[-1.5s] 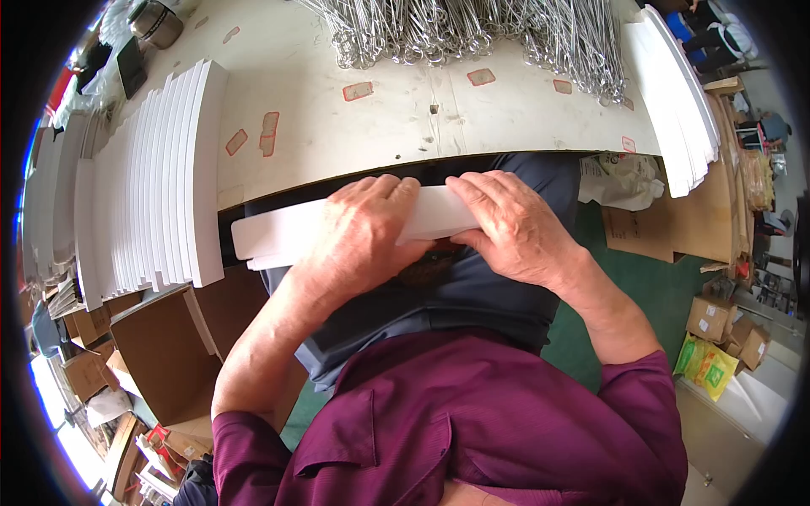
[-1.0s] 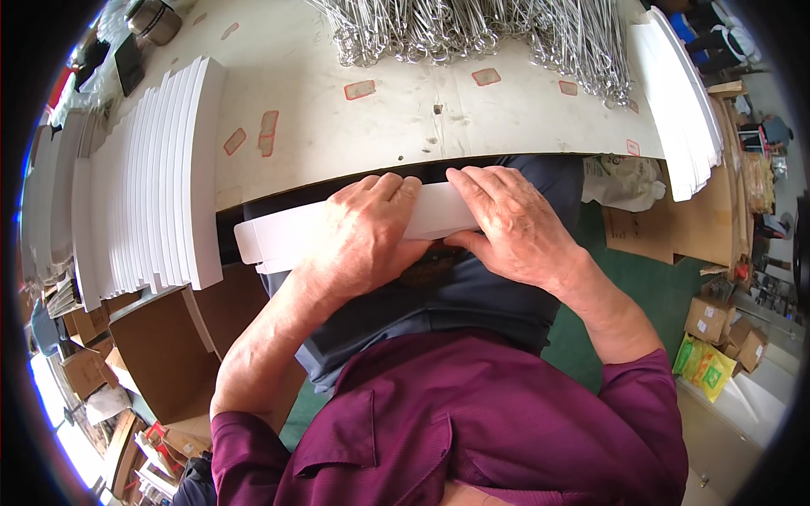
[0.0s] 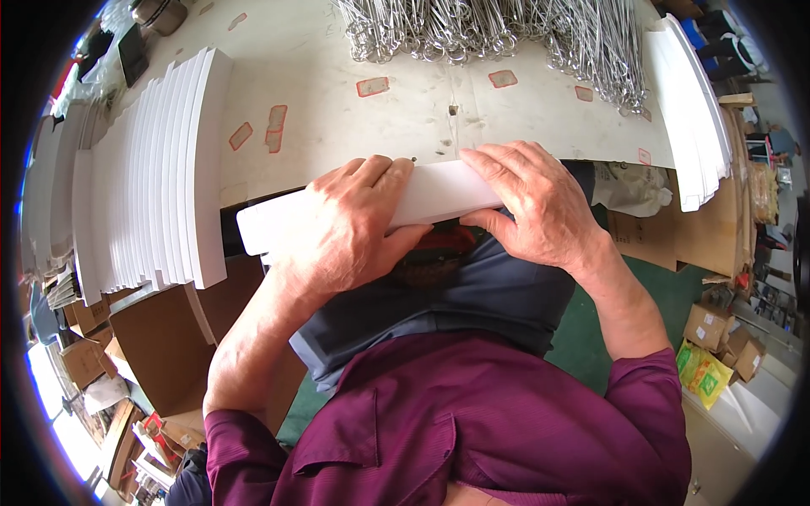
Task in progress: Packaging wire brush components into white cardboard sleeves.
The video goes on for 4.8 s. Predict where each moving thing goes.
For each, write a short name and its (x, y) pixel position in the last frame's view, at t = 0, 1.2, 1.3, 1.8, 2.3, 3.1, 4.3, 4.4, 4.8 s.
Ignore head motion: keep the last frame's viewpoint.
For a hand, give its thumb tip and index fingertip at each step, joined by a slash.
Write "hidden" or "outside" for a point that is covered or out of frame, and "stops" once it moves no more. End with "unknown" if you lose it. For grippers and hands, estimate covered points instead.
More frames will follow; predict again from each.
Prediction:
long white cardboard sleeve: (411, 197) (405, 140) (404, 144) (405, 144) (409, 123) (413, 143) (424, 181) (418, 195) (412, 243)
left hand: (413, 230)/(406, 168) (394, 161)/(375, 111) (400, 170)/(377, 115) (397, 174)/(385, 113) (400, 149)/(389, 111) (411, 177)/(396, 118) (325, 212)/(320, 165) (335, 228)/(332, 183) (424, 263)/(412, 210)
right hand: (474, 216)/(469, 152) (462, 157)/(464, 100) (450, 168)/(459, 106) (457, 166)/(457, 112) (460, 141)/(455, 106) (454, 175)/(453, 121) (528, 167)/(526, 121) (529, 175)/(516, 133) (461, 210)/(433, 174)

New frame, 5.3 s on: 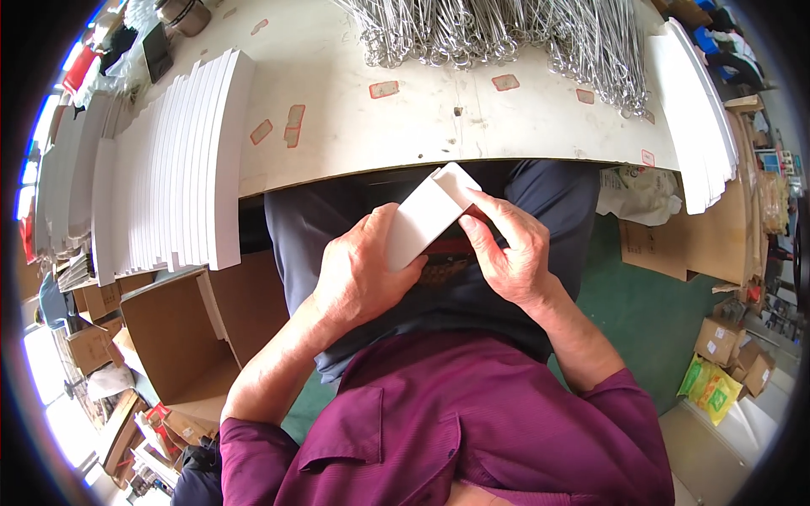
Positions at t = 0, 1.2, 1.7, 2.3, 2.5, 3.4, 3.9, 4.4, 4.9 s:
long white cardboard sleeve: (395, 248) (390, 272) (389, 272) (388, 279) (387, 281) (391, 285) stops
left hand: (418, 261)/(397, 217) (437, 261)/(411, 197) (435, 257)/(411, 194) (435, 264)/(417, 223) (434, 264)/(412, 231) (442, 265)/(414, 226) (438, 264)/(400, 214) (438, 265)/(406, 214) (441, 268)/(413, 220)
right hand: (467, 218)/(470, 192) (435, 241)/(432, 217) (436, 239)/(439, 219) (432, 246)/(433, 244) (430, 249)/(429, 241) (439, 235)/(432, 235) (429, 236)/(426, 240) (425, 245)/(425, 236) (430, 244)/(432, 235)

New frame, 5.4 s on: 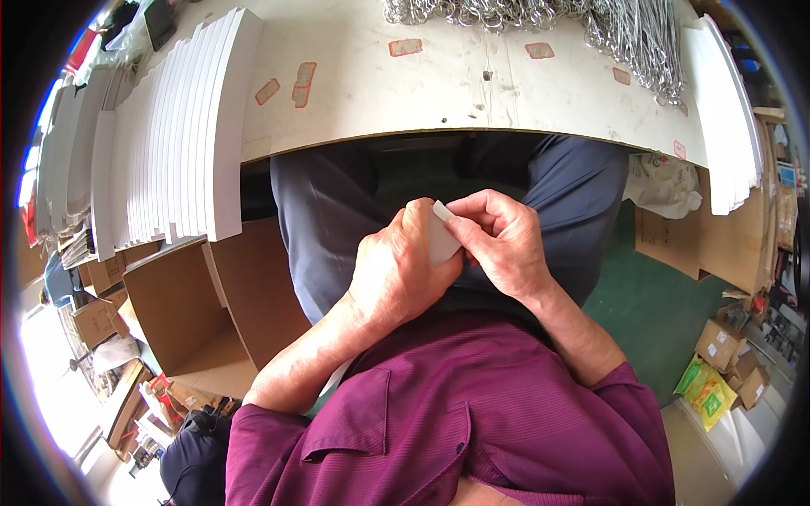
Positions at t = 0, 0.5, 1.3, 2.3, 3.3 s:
left hand: (457, 246)/(431, 214) (448, 244)/(428, 215) (444, 249)/(428, 215) (445, 259)/(436, 217) (446, 257)/(438, 220)
right hand: (449, 222)/(448, 215) (446, 219)/(446, 214) (447, 218)/(447, 219) (448, 219)/(455, 228) (451, 220)/(455, 230)

